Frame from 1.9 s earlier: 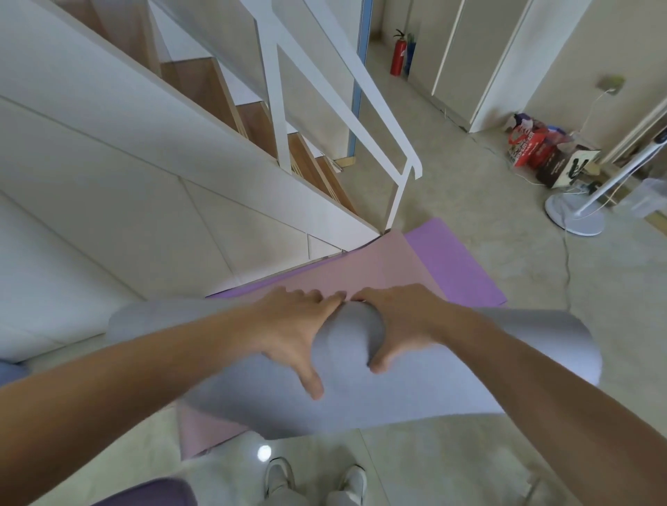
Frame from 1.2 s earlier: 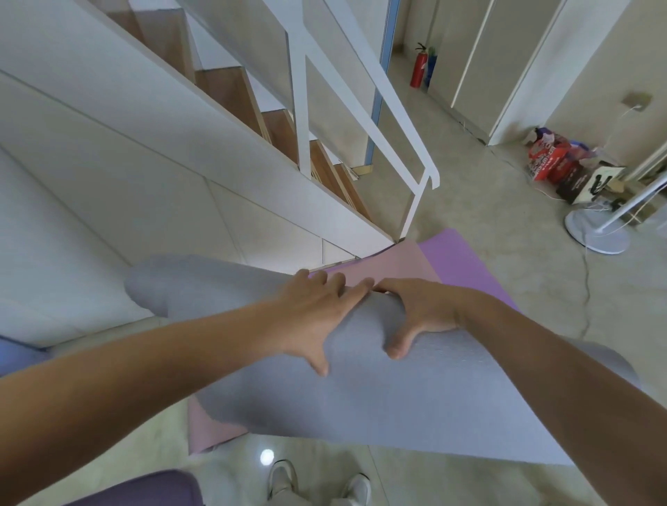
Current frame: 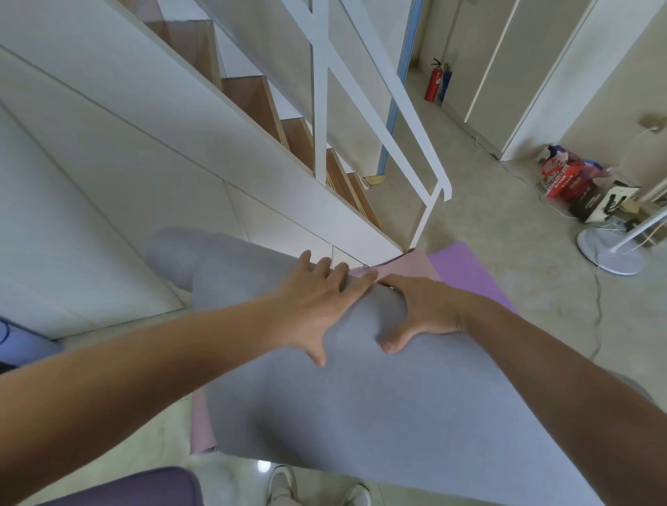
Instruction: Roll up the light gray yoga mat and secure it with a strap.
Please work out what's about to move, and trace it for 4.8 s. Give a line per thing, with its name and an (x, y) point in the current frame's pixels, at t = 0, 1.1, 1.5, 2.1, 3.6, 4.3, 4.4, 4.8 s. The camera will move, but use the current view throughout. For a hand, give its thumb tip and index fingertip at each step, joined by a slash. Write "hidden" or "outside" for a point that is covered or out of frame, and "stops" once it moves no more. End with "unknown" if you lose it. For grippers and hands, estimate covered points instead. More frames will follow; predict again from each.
light gray yoga mat: (375, 376) (362, 321) (351, 245) (339, 168) (319, 305) (321, 312) (318, 316) (314, 323)
left hand: (316, 363)/(369, 270) (338, 318)/(327, 265) (349, 288)/(326, 243) (327, 82)/(321, 113) (305, 325)/(307, 303) (312, 313)/(312, 301) (314, 315)/(310, 303) (318, 317)/(292, 300)
right hand: (383, 350)/(367, 293) (378, 298)/(400, 252) (384, 203)/(401, 203) (311, 234)/(377, 180) (339, 280)/(331, 294) (328, 281)/(323, 286) (319, 292)/(319, 293) (313, 320)/(318, 310)

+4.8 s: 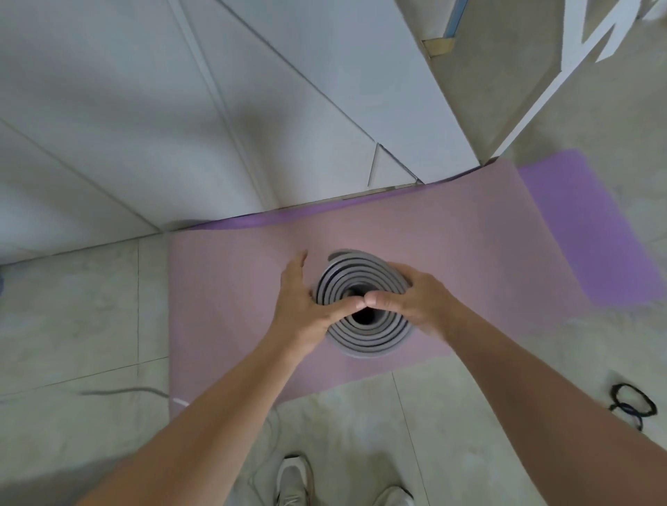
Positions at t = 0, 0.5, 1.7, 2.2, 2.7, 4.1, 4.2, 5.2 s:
light gray yoga mat: (362, 305) (382, 294) (393, 295) (389, 275) (371, 271) (582, 347) (569, 345) (591, 300)
black elastic strap: (633, 400) (633, 400) (633, 400) (633, 400) (633, 400) (633, 400) (633, 400) outside
left hand: (374, 298)/(310, 246) (375, 271)/(358, 246) (390, 262)/(382, 246) (366, 247)/(379, 244) (343, 240)/(351, 242) (640, 392)/(619, 343) (625, 386)/(615, 341) (644, 330)/(628, 275)
right hand: (361, 301)/(369, 273) (387, 277)/(388, 250) (384, 261)/(386, 212) (367, 294)/(401, 225) (353, 289)/(386, 223) (634, 374)/(636, 350) (630, 379)/(632, 366) outside

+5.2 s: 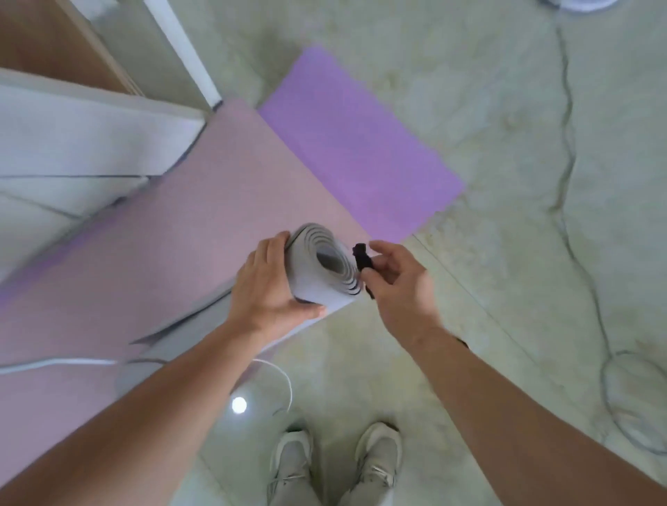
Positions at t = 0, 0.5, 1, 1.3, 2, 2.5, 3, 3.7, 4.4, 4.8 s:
light gray yoga mat: (224, 313) outside outside outside outside outside outside outside outside outside
black elastic strap: (363, 263) outside outside outside outside outside outside outside outside outside
left hand: (324, 311)/(289, 238) outside outside outside outside outside outside outside outside outside
right hand: (364, 272)/(366, 249) outside outside outside outside outside outside outside outside outside

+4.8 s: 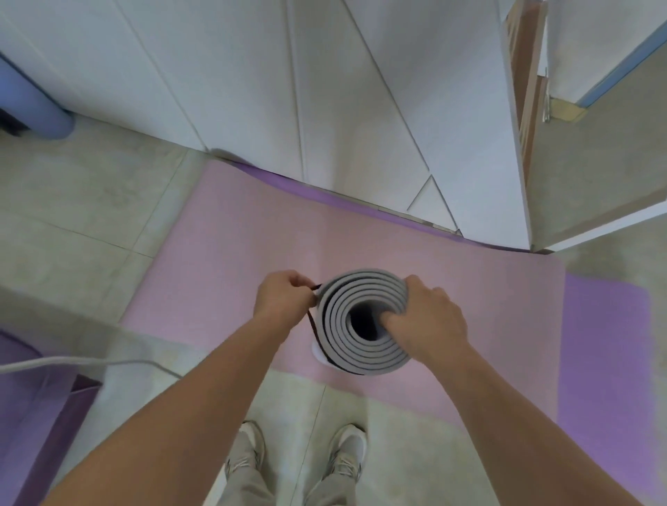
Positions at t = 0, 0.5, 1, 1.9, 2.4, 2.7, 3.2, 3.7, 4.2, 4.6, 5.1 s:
light gray yoga mat: (360, 321) (358, 309) (342, 327) (369, 265) (377, 258) (368, 251) (362, 265) (369, 250) (367, 265) (338, 249) (254, 226)
black elastic strap: (318, 334) (337, 359) (345, 337) (359, 295) (362, 282) (353, 277) (346, 291) (354, 281) (352, 309) hidden hidden
left hand: (312, 302)/(314, 294) (301, 302)/(304, 306) (313, 310)/(315, 309) (329, 242)/(337, 242) (337, 251)/(353, 248) (331, 261)/(345, 254) (343, 244)/(344, 262) (336, 245)/(347, 253) (378, 195)/(380, 214) (330, 225)/(315, 226) (232, 232)/(247, 220)
right hand: (382, 311)/(400, 295) (391, 282)/(385, 297) (386, 338)/(383, 335) (408, 270)/(400, 276) (398, 287)/(397, 293) (378, 288)/(379, 290) (399, 256)/(370, 253) (396, 263)/(374, 259) (397, 205)/(391, 217) (348, 245)/(365, 232) (235, 216)/(264, 184)

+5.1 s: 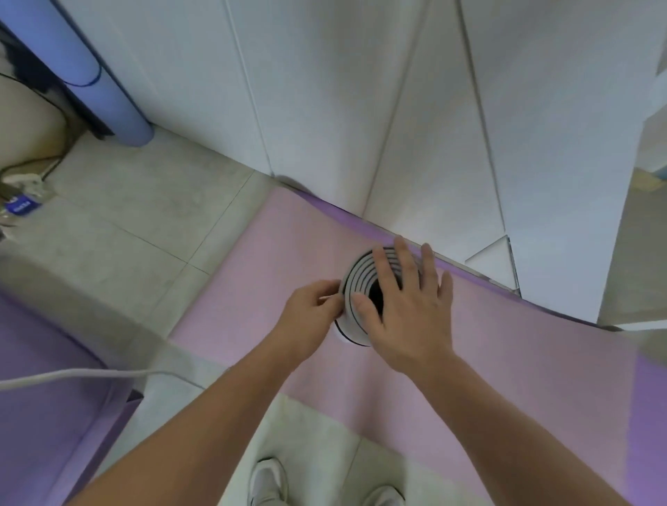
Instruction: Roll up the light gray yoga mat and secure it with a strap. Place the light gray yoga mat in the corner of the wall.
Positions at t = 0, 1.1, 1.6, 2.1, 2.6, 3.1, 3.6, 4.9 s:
light gray yoga mat: (367, 294) (364, 307) outside hidden outside outside outside hidden
left hand: (341, 295)/(357, 285) (344, 307)/(318, 301) outside outside outside outside outside unknown
right hand: (358, 288)/(379, 250) (386, 293)/(402, 307) outside outside outside outside outside unknown

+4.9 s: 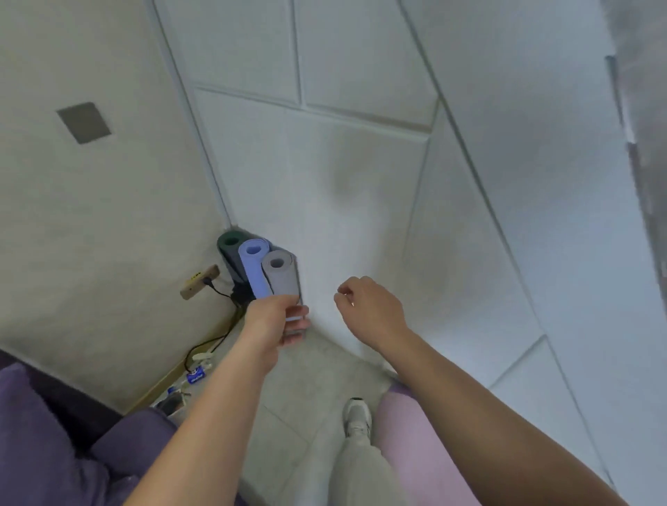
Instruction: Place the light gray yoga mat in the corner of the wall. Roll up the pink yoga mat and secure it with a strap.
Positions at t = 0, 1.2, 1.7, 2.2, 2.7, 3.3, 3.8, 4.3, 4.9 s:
pink yoga mat: (417, 454) (417, 454) (417, 454) (417, 454) outside hidden hidden hidden hidden
left hand: (294, 301)/(299, 304) outside outside outside outside unknown
right hand: (341, 291)/(339, 291) outside outside outside outside unknown

